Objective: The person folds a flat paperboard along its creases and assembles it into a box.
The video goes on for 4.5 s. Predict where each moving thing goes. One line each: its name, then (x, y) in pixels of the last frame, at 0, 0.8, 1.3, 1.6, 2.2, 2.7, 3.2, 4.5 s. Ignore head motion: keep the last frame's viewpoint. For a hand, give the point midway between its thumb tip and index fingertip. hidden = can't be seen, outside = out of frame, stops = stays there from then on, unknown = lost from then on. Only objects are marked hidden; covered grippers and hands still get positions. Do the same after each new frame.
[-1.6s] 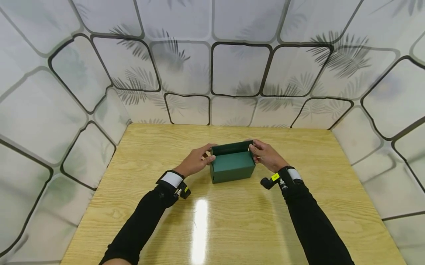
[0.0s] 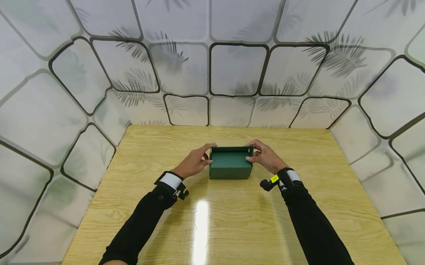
left hand: (215, 153) (214, 142) (214, 144) (216, 144) (216, 150) (212, 153) (217, 164) (217, 163)
right hand: (246, 152) (242, 149) (246, 143) (248, 144) (248, 149) (248, 153) (241, 166) (245, 163)

